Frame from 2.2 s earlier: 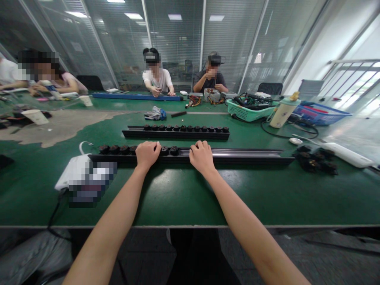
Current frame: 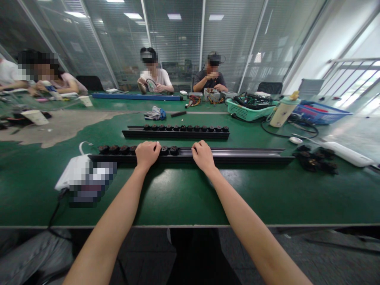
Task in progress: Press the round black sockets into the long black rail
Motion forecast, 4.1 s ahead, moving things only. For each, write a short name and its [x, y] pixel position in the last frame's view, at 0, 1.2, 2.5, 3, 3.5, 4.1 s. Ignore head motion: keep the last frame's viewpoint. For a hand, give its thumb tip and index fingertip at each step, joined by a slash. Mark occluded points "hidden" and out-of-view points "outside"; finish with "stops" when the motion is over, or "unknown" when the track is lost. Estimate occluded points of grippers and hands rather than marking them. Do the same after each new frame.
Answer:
right hand: [194, 148]/[192, 151] [197, 148]/[194, 150] [200, 149]/[197, 150] [202, 149]/[199, 150] stops

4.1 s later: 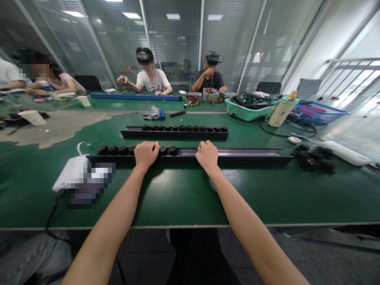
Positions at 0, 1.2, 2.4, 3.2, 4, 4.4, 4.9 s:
right hand: [202, 149]/[199, 149] [204, 149]/[201, 149] [205, 149]/[203, 147] [206, 149]/[204, 148] [207, 148]/[206, 147] stops

